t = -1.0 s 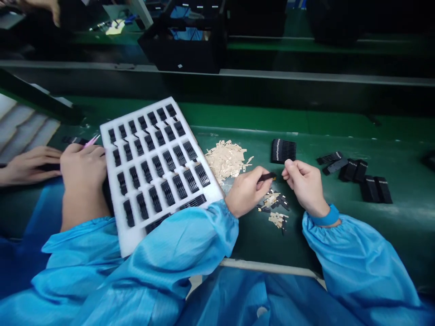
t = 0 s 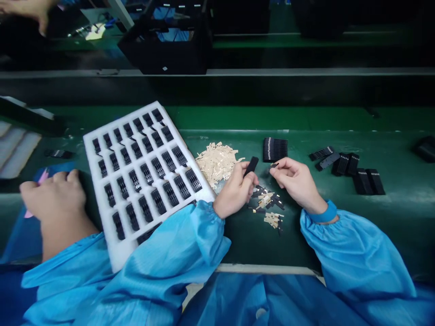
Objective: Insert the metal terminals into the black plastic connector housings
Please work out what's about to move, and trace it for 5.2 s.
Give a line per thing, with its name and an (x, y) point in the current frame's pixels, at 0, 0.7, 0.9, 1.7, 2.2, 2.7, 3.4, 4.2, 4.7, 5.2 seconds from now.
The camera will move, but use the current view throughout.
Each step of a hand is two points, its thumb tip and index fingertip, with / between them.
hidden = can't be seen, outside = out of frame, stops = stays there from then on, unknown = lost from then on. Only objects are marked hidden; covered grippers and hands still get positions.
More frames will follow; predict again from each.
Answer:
black plastic connector housing: (251, 167) (264, 174) (264, 174) (265, 173) (264, 172) (261, 171) (262, 176) stops
left hand: (256, 172)/(253, 167) (263, 179)/(267, 176) (264, 179)/(268, 176) (265, 179)/(269, 176) (265, 179)/(268, 178) (258, 177)/(260, 174) (265, 184)/(259, 185) (265, 184)/(262, 183) (259, 184)/(261, 181) (267, 182)/(264, 180)
right hand: (269, 170)/(274, 172) (269, 177)/(275, 181) (269, 177)/(275, 182) (268, 177)/(274, 181) (268, 176)/(273, 179) (270, 172)/(272, 164) (270, 177)/(270, 180) (269, 176)/(272, 179) (269, 177)/(271, 177) (270, 173)/(272, 175)

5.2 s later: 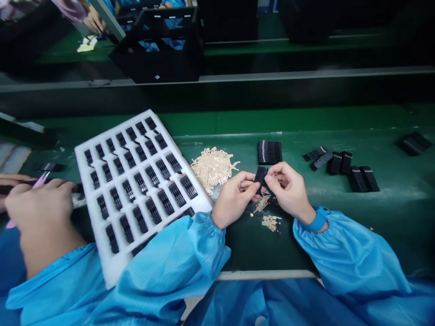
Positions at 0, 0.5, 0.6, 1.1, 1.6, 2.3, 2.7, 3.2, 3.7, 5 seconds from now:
black plastic connector housing: (260, 177) (261, 177) (260, 177) (261, 179) (260, 180) (263, 178) (258, 176) (266, 186) (260, 175) (260, 175)
left hand: (263, 184)/(260, 182) (260, 184)/(262, 180) (260, 183)/(263, 181) (262, 184)/(263, 187) (261, 183)/(263, 184) (261, 181)/(266, 184) (256, 177)/(262, 180) (264, 185)/(272, 189) (256, 177)/(263, 177) (253, 182)/(260, 176)
right hand: (266, 176)/(268, 177) (265, 174)/(270, 176) (264, 174)/(268, 173) (264, 179)/(267, 174) (274, 170)/(276, 170) (273, 168)/(275, 174) (275, 163)/(271, 163) (272, 171)/(266, 183) (257, 183)/(254, 168) (262, 176)/(266, 178)

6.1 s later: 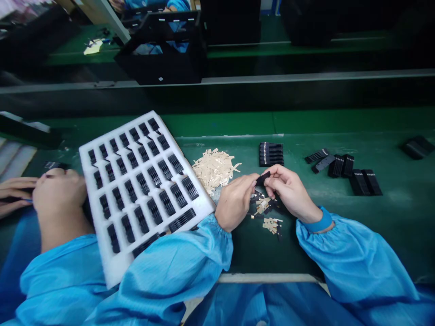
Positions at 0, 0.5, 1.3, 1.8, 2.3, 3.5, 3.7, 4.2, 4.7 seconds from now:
black plastic connector housing: (262, 178) (260, 184) (261, 173) (241, 168) (239, 168) (256, 182) (256, 184) (239, 173) (251, 181)
thin black flexible terminal strip: hidden hidden hidden hidden (266, 197) (261, 186) (261, 176) (267, 173) (260, 188)
left hand: (255, 183)/(262, 177) (251, 176)/(258, 178) (256, 178)/(256, 165) (246, 171)/(244, 167) (241, 171)/(242, 167) (253, 185)/(254, 185) (256, 186)/(255, 188) (242, 176)/(239, 183) (258, 186)/(262, 176)
right hand: (265, 180)/(266, 178) (267, 173)/(271, 176) (273, 172)/(267, 171) (258, 198)/(261, 194) (264, 204)/(264, 196) (258, 186)/(259, 186) (261, 183)/(262, 185) (265, 176)/(268, 180) (263, 187)/(264, 191)

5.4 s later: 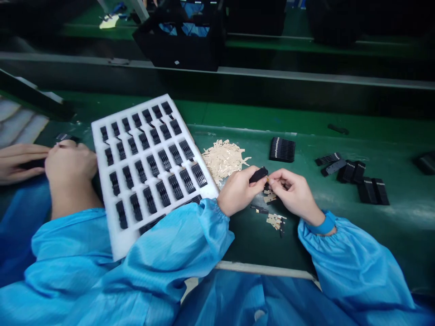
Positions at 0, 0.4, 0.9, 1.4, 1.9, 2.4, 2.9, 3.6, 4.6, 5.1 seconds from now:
black plastic connector housing: (258, 175) (240, 160) (239, 160) (252, 170) (252, 170) (254, 171) (254, 172) (263, 174) (266, 175) (266, 175)
thin black flexible terminal strip: (267, 182) (252, 160) (251, 160) (271, 182) (273, 183) (270, 166) (266, 169) (276, 172) (274, 174) (273, 175)
left hand: (265, 181)/(261, 184) (251, 159)/(249, 161) (252, 162)/(248, 157) (272, 183)/(262, 163) (271, 180)/(263, 169) (263, 176)/(260, 180) (262, 176)/(257, 180) (264, 183)/(268, 176) (266, 185)/(272, 179) (266, 185)/(273, 179)
right hand: (268, 181)/(268, 183) (268, 173)/(269, 176) (259, 184)/(249, 175) (275, 177)/(268, 180) (277, 180)/(277, 180) (277, 171)/(274, 166) (275, 172)/(275, 160) (270, 176)/(275, 177) (267, 179)/(272, 182) (268, 178)/(272, 182)

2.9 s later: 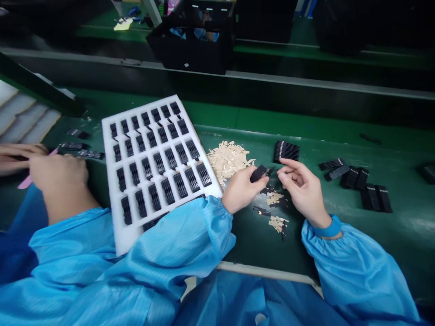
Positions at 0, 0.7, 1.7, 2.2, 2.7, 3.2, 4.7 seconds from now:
black plastic connector housing: (258, 174) (267, 176) (271, 178) stops
thin black flexible terminal strip: (271, 171) (281, 175) (278, 177) (278, 177) (278, 178) (278, 178) (280, 174)
left hand: (267, 178)/(261, 182) (268, 185)/(272, 179) (269, 188)/(276, 182) (270, 187)/(277, 182) (269, 188)/(277, 182) (270, 188)/(278, 182) (275, 185)/(275, 177)
right hand: (280, 175)/(280, 163) (274, 178)/(279, 180) (271, 181)/(276, 185) (272, 181)/(276, 184) (272, 182)/(277, 185) (273, 182)/(279, 185) (291, 173)/(292, 170)

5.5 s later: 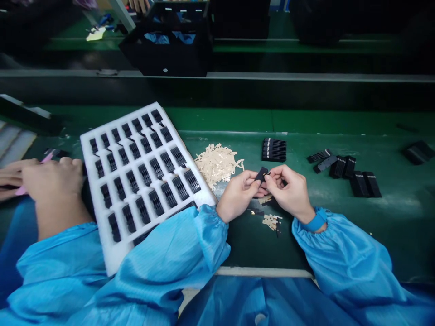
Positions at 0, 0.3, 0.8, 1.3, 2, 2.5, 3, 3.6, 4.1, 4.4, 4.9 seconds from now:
left hand: (267, 181)/(264, 180) (265, 182)/(263, 180) (260, 174)/(255, 180) (260, 184)/(259, 180) (257, 185)/(261, 177) (266, 183)/(268, 171) (261, 182)/(265, 173) (261, 181)/(263, 176) (259, 183)/(263, 177) (261, 180)/(262, 177) (263, 182)/(264, 179)
right hand: (266, 177)/(269, 180) (266, 176)/(269, 179) (268, 176)/(269, 172) (266, 180)/(266, 180) (265, 181)/(268, 180) (264, 180)/(259, 173) (267, 181)/(270, 167) (265, 176)/(269, 176) (266, 175)/(270, 177) (275, 171)/(276, 169) (265, 175)/(271, 177)

